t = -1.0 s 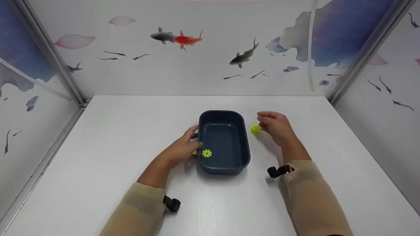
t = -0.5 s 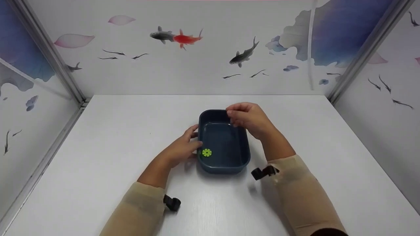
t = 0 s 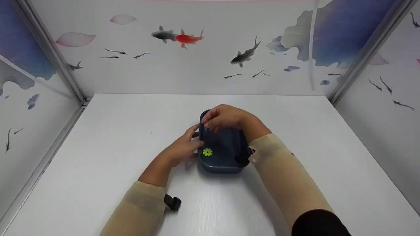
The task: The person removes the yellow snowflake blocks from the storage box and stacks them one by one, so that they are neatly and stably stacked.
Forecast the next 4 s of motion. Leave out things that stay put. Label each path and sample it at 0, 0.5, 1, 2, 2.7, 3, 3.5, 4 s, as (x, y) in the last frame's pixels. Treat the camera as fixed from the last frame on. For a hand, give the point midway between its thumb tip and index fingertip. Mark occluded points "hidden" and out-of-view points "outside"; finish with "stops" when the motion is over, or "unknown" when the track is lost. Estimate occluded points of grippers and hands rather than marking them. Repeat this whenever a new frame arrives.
yellow snowflake block: (207, 152) (207, 152) (207, 152) (206, 148) (218, 118) (239, 115) (257, 120) (258, 125)
right hand: (208, 126) (211, 143) (212, 149) (211, 144) (222, 116) (243, 113) (262, 118) (264, 124)

